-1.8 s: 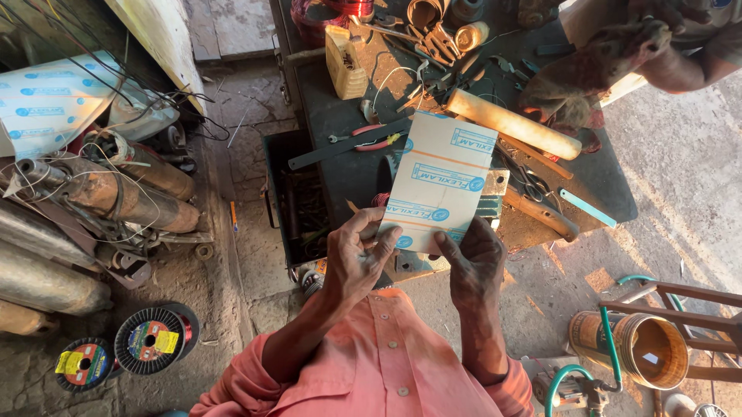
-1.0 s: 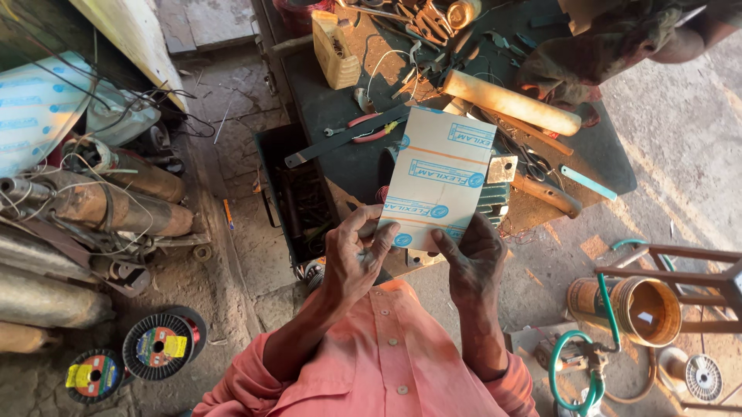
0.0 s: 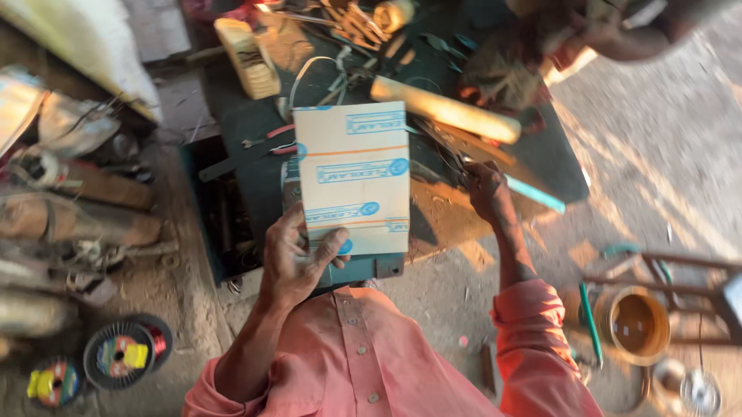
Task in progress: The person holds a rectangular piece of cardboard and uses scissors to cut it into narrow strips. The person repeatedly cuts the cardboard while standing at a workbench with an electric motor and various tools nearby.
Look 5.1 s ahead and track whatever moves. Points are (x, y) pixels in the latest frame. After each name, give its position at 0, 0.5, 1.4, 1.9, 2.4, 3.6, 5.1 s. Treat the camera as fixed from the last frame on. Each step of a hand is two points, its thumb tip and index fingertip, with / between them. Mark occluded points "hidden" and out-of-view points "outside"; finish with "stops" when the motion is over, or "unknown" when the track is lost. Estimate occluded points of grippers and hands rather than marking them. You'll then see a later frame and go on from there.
white cardboard sheet with blue print: (354, 180) (351, 160) (305, 67) (313, 74) (318, 74) (349, 92) (382, 131)
large dark metal scissors: (450, 156) (449, 141) (371, 242) (369, 234) (372, 236) (390, 221) (411, 206)
left hand: (343, 230)/(340, 208) (343, 213)/(338, 193) (290, 151)/(285, 126) (298, 155)/(294, 131) (304, 154)/(300, 127) (329, 167)/(328, 140) (355, 195)/(356, 163)
right hand: (467, 167)/(460, 157) (476, 161)/(464, 133) (351, 285)/(360, 232) (345, 276)/(360, 223) (352, 285)/(366, 220) (378, 250)/(378, 217) (384, 230)/(382, 211)

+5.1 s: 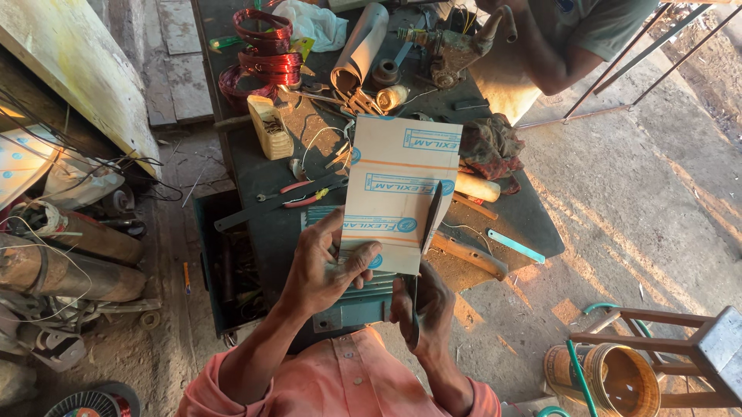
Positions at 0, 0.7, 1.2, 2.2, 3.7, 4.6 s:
white cardboard sheet with blue print: (400, 193) (407, 201) (412, 203) (414, 213) (402, 201) (404, 192)
large dark metal scissors: (421, 257) (430, 249) (436, 245) (478, 225) (474, 199) hidden
left hand: (378, 246)/(377, 220) (384, 251)/(384, 226) (386, 250)/(389, 223) (395, 256)/(400, 235) (389, 243)/(394, 229) (388, 239)/(384, 218)
right hand: (398, 279)/(394, 263) (409, 277)/(406, 254) (406, 271)/(405, 256) (445, 249)/(454, 229) (444, 218)/(455, 203) (408, 230)/(408, 222)

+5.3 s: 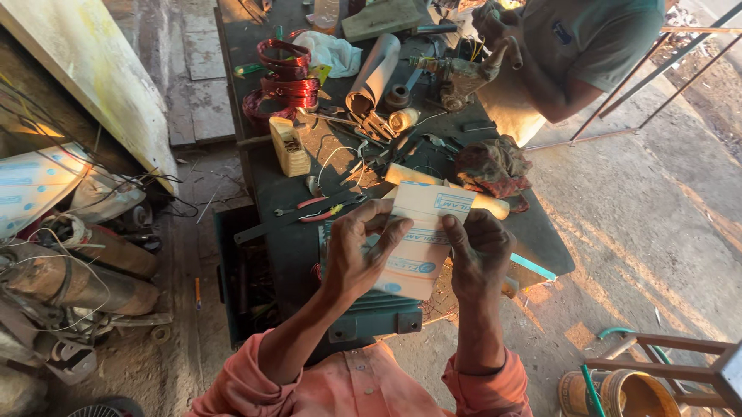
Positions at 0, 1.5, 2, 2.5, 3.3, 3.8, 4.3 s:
white cardboard sheet with blue print: (417, 240) (416, 250) (414, 251) (451, 236) (396, 229) (450, 219) (472, 169)
large dark metal scissors: hidden hidden hidden hidden (452, 219) (457, 250) (464, 292)
left hand: (409, 225)/(405, 207) (401, 223)/(401, 215) (399, 223)/(398, 219) (416, 273)/(410, 271) (367, 249)/(345, 226) (401, 229)/(400, 211) (440, 198)/(440, 158)
right hand: (446, 218)/(447, 219) (446, 223)/(445, 224) (443, 225)/(443, 224) (507, 225)/(489, 231) (444, 240)/(447, 212) (460, 237)/(457, 224) (468, 338)/(449, 287)

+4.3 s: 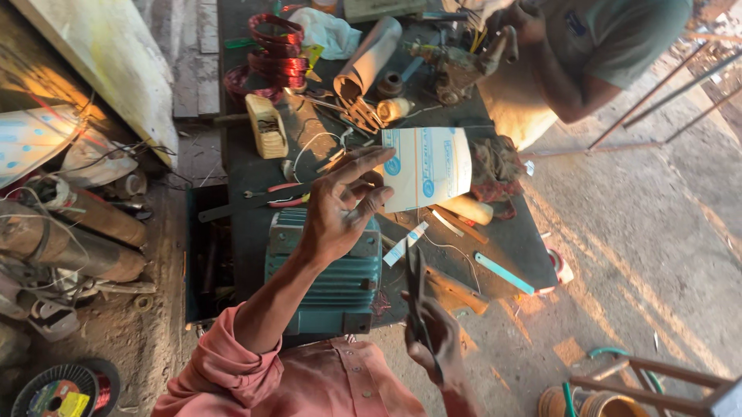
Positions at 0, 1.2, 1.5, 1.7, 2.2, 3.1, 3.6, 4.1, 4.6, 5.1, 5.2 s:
white cardboard sheet with blue print: (427, 168) (493, 195) (499, 188) (501, 188) (511, 190) (516, 203) (527, 206) (488, 231) (443, 239) stops
large dark metal scissors: (416, 299) (434, 276) (448, 273) (453, 273) (454, 277) (473, 277) (474, 273) (465, 272) (475, 267) (478, 275) (479, 276)
short cardboard strip: hidden hidden hidden hidden hidden hidden hidden (466, 255) (422, 204) (399, 205) (400, 204)
left hand: (391, 196)/(392, 152) (434, 219)/(447, 174) (448, 218)/(461, 171) (453, 218)/(465, 171) (456, 222)/(469, 174) (474, 244)/(493, 187) (476, 255)/(492, 199) (458, 262)/(466, 215) (432, 225)/(419, 188) (428, 229)/(409, 206) (425, 228)/(410, 210)
right hand: (408, 350)/(405, 291) (415, 319)/(427, 267) (440, 318)/(439, 265) (445, 318)/(439, 269) (444, 325)/(448, 272) (465, 333)/(462, 265) (458, 321)/(462, 268) (457, 312)/(450, 274) (493, 310)/(460, 267) (484, 299)/(463, 278) (485, 300)/(465, 278)

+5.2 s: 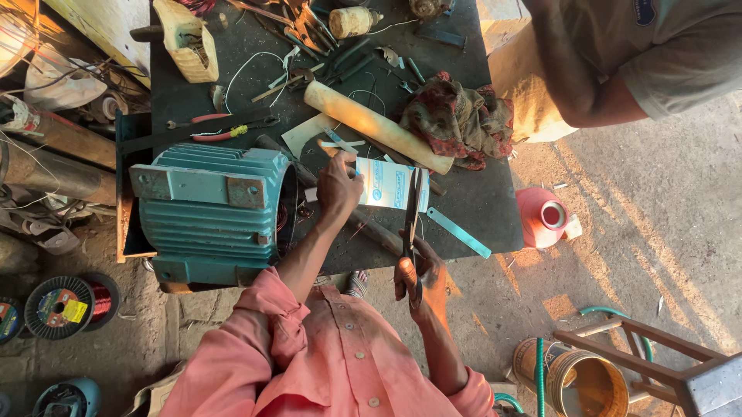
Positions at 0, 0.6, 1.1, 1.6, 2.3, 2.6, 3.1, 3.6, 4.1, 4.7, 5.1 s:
white cardboard sheet with blue print: (391, 184) (408, 113) (387, 123) (380, 135) (382, 145) (399, 160) (400, 154) (416, 184) (403, 196) (370, 191) (376, 197)
large dark metal scissors: (410, 232) (378, 256) (345, 232) (340, 240) (334, 246) (342, 237) (349, 232) (364, 238) (369, 253) (397, 252) (396, 255)
short cardboard strip: hidden hidden hidden hidden hidden hidden hidden (352, 211) (362, 226) hidden hidden
left hand: (366, 172)/(352, 149) (344, 147)/(343, 114) (322, 170)/(320, 114) (312, 177)/(313, 124) (306, 192)/(296, 121) (321, 213)/(317, 146) (327, 213)/(323, 146) (342, 237)/(347, 175) (355, 244)/(359, 195) (353, 206)/(342, 172) (357, 196)/(356, 187)
right hand: (401, 261)/(403, 232) (363, 306)/(372, 243) (318, 290)/(341, 218) (308, 297)/(338, 225) (301, 314)/(336, 228) (312, 311)/(346, 223) (314, 301)/(349, 223) (330, 294)/(352, 257) (340, 290)/(362, 255) (385, 283)/(391, 255) (381, 286)/(394, 258)

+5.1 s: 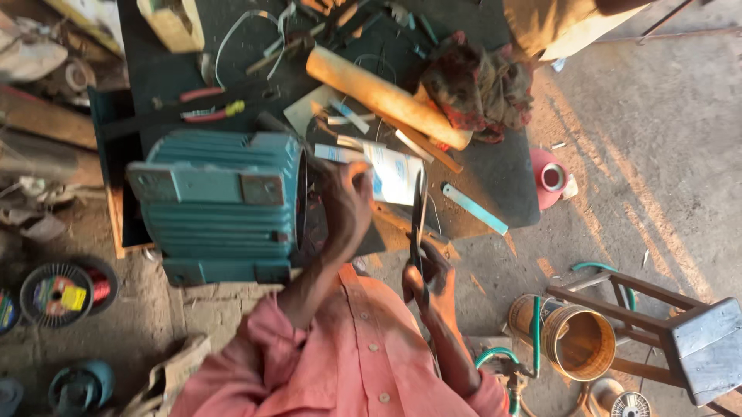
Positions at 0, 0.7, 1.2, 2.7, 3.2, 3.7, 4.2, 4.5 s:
white cardboard sheet with blue print: (392, 175) (410, 137) (442, 146) (426, 136) (450, 139) (466, 146) (446, 157) (390, 145)
large dark metal scissors: (416, 235) (414, 245) (430, 242) (417, 233) (423, 223) (428, 219) (417, 213) (410, 201)
short cardboard strip: hidden hidden hidden hidden hidden (415, 186) (405, 189) (370, 154)
left hand: (371, 174)/(368, 164) (374, 190)/(365, 158) (403, 199)/(396, 166) (392, 194)/(378, 151) (407, 192)/(395, 148) (416, 202)/(407, 157) (405, 204)/(394, 163) (371, 164)/(356, 135)
right hand: (405, 270)/(410, 236) (423, 290)/(399, 234) (434, 288)/(414, 225) (426, 285)/(407, 219) (422, 280)/(410, 210) (425, 278)/(411, 214) (420, 257)/(406, 207) (408, 235)/(403, 206)

